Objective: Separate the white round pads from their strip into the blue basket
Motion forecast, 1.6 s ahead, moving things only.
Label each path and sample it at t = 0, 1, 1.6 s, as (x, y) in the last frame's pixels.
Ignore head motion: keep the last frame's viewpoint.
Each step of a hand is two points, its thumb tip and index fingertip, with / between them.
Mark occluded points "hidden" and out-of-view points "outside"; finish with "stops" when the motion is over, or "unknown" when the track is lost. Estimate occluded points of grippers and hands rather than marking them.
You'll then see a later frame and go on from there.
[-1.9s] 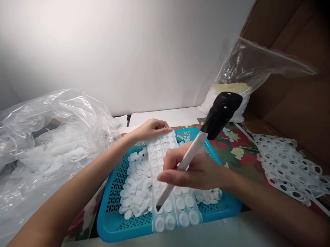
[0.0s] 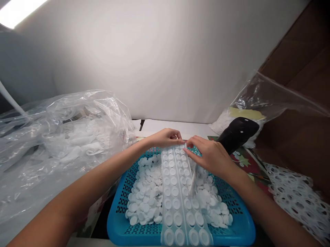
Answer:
right hand: (187, 150)/(190, 149) (184, 148)/(184, 146) (183, 146)/(181, 147)

